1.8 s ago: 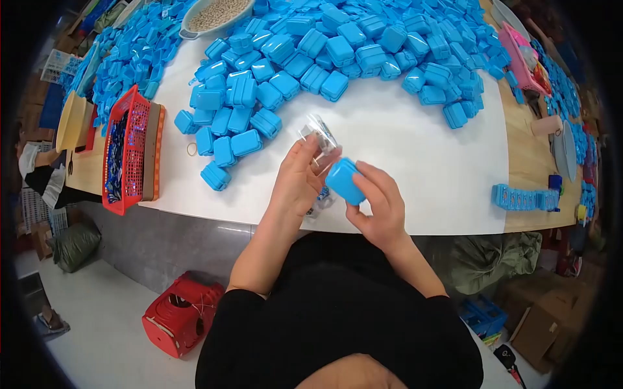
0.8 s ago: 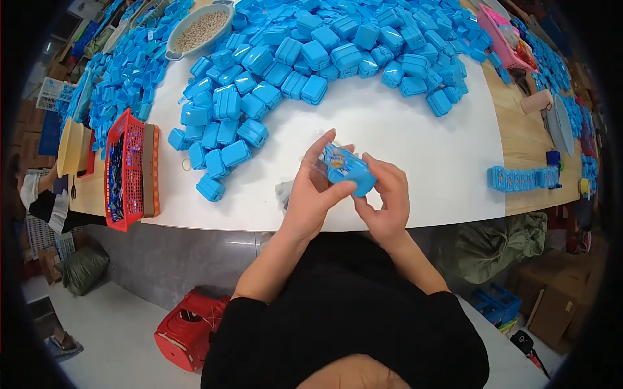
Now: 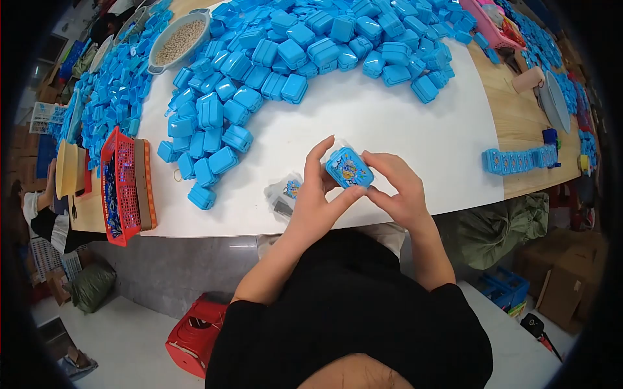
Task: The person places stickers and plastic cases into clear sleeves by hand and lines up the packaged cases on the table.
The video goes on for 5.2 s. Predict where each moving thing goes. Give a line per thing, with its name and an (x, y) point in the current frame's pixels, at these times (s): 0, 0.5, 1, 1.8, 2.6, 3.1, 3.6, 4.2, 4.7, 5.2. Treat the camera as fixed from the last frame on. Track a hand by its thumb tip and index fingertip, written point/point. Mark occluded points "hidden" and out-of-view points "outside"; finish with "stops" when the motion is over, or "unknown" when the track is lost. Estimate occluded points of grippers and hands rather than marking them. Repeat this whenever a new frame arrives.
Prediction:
blue plastic case: (349, 169) (339, 169) (446, 149) (535, 159) stops
clear sleeve with sticker: (348, 167) (338, 168) (446, 149) (535, 159) stops
blue plastic case: (424, 88) (424, 88) (424, 88) (424, 88) (424, 88) (424, 88) (418, 88) (407, 141) (350, 173) (358, 174)
clear sleeve with sticker: (286, 193) (286, 193) (286, 193) (286, 193) (284, 196) (326, 182) (328, 160) (316, 145) (324, 144) (336, 154)
left hand: (353, 187)/(335, 141) (338, 171)/(329, 146) (386, 183)/(368, 146) (381, 197)/(375, 166) (258, 192)/(254, 180) (318, 185)/(320, 177) (323, 155)/(322, 149) (303, 150)/(308, 147) (313, 153)/(311, 142) (352, 179)/(331, 145)
right hand: (363, 191)/(362, 158) (355, 195)/(366, 154) (442, 165)/(467, 150) (482, 160)/(494, 153) (299, 203)/(297, 190) (350, 171)/(347, 172) (413, 98)/(429, 89) (407, 162)/(413, 138) (358, 195)/(360, 165) (359, 191)/(370, 175)

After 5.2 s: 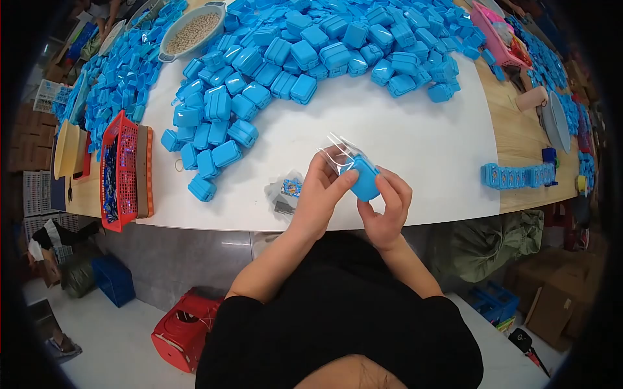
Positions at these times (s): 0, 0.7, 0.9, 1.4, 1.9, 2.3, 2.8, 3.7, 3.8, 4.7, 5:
blue plastic case: (361, 177) (360, 174) (364, 179) (360, 171) (497, 165) (530, 176) stops
clear sleeve with sticker: (341, 156) (337, 157) (357, 171) (360, 171) (497, 165) (530, 176) stops
clear sleeve with sticker: hidden hidden hidden hidden hidden hidden (291, 193) (292, 191) (290, 185) (318, 162) (308, 155)
clear sleeve with sticker: hidden hidden hidden hidden hidden hidden hidden hidden hidden (348, 155) (381, 163)
left hand: (356, 181)/(337, 146) (355, 181)/(330, 131) (365, 186)/(345, 139) (374, 191)/(356, 146) (383, 197)/(367, 153) (380, 206)/(382, 179) (240, 171)/(230, 155) (274, 195)/(276, 184) (282, 193)/(285, 177) (314, 161)/(314, 156) (308, 155)/(308, 151)
right hand: (361, 193)/(374, 178) (367, 195)/(380, 165) (369, 198)/(377, 160) (375, 196)/(382, 161) (487, 177)/(507, 169) (525, 186)/(534, 179) (305, 211)/(306, 201) (304, 193)/(303, 185) (298, 198)/(296, 191) (360, 163)/(358, 157) (393, 170)/(399, 157)

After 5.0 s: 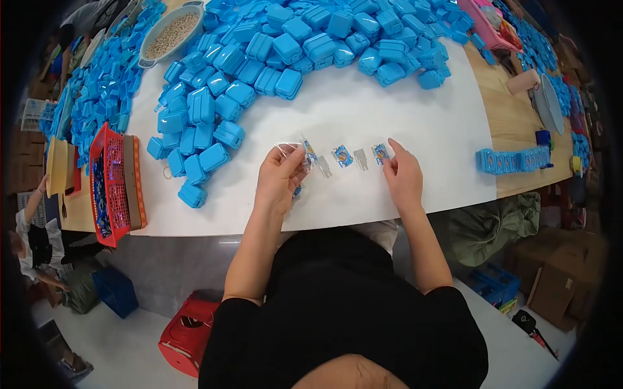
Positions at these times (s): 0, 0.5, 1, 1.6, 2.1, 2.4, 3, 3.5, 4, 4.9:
blue plastic case: (392, 53) (388, 51) (344, 151) (351, 149) (349, 164) (345, 166) (355, 155) (354, 155) (520, 163) (523, 165)
clear sleeve with sticker: (298, 153) (299, 134) (308, 122) (331, 127) (332, 156) (330, 154) (356, 156) (355, 156) (521, 163) (523, 165)
left hand: (298, 153)/(297, 148) (293, 132)/(295, 129) (307, 132)/(306, 122) (347, 174)/(321, 126) (357, 182)/(321, 123) (354, 184)/(321, 122) (341, 157)/(341, 131) (337, 156)/(334, 132) (378, 196)/(379, 169) (365, 160)/(359, 137)
right hand: (387, 162)/(392, 148) (385, 54)/(401, 43) (349, 166)/(353, 140) (349, 181)/(371, 144) (353, 183)/(368, 154) (361, 187)/(373, 151) (379, 180)/(393, 156) (373, 188)/(392, 157) (515, 171)/(527, 167) (389, 154)/(398, 139)

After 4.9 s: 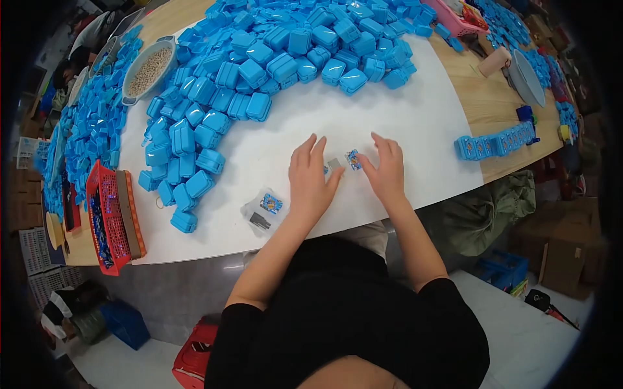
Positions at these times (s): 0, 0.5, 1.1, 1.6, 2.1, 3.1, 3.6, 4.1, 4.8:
blue plastic case: (393, 57) (390, 50) (361, 174) (328, 177) (326, 186) (328, 178) (342, 193) (323, 179) (333, 179)
clear sleeve with sticker: (348, 162) (343, 159) (305, 169) (304, 156) (304, 158) (297, 148) (281, 154) (296, 150) (307, 147)
left hand: (336, 168)/(327, 146) (346, 172)/(348, 154) (296, 163)/(296, 154) (295, 171)/(298, 165) (293, 163)/(292, 156) (312, 173)/(303, 148) (274, 155)/(280, 155) (302, 170)/(295, 156) (317, 179)/(312, 162)
right hand: (362, 158)/(368, 142) (392, 58)/(399, 40) (367, 181)/(365, 146) (331, 202)/(321, 171) (331, 205)/(332, 173) (326, 196)/(336, 168) (342, 213)/(348, 178) (322, 201)/(332, 168) (329, 191)/(343, 179)

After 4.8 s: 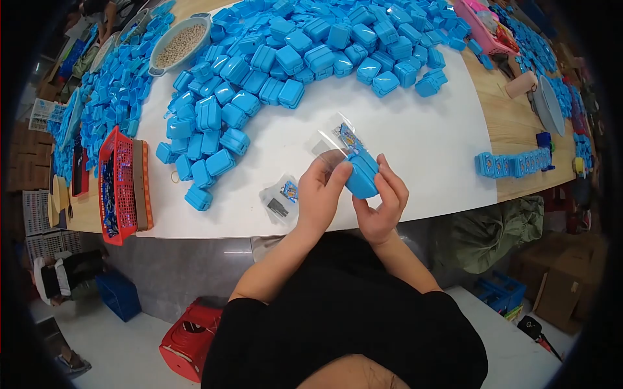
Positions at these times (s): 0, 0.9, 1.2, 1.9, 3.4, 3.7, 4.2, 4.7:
blue plastic case: (361, 174) (381, 174) (340, 187) (360, 177) (360, 166) (360, 167) (507, 165) (500, 166)
clear sleeve with sticker: (340, 139) (307, 139) (312, 144) (338, 148) (357, 165) (360, 167) (507, 165) (500, 166)
left hand: (347, 172)/(343, 155) (299, 144)/(303, 140) (308, 144)/(312, 142) (346, 180)/(331, 147) (356, 177)/(347, 142) (360, 179)/(351, 145) (387, 190)/(382, 158) (368, 197)/(369, 167)
right hand: (356, 186)/(375, 175) (376, 194)/(386, 167) (348, 204)/(356, 174) (358, 190)/(372, 176) (373, 188)/(386, 166) (374, 191)/(388, 166) (498, 173)/(515, 169) (499, 183)/(514, 178)

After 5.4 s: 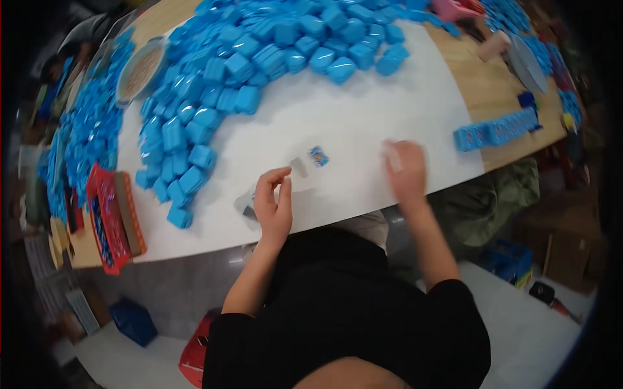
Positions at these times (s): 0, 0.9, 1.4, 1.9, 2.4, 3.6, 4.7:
blue plastic case: (341, 69) (348, 82) (304, 164) (320, 173) (302, 168) stops
clear sleeve with sticker: (311, 160) (268, 136) (272, 136) (268, 140) (274, 140) (275, 152) (283, 145)
left hand: (292, 185)/(287, 169) (260, 141)/(265, 140) (264, 149)/(266, 138) (260, 148)/(265, 145) (262, 148)/(266, 144) (299, 170)/(259, 130) (299, 162)/(275, 140)
right hand: (385, 158)/(385, 141) (339, 90)/(349, 67) (309, 182)/(306, 149) (321, 190)/(325, 153) (307, 186)/(305, 153) (311, 183)/(314, 164) (311, 182)/(311, 168)

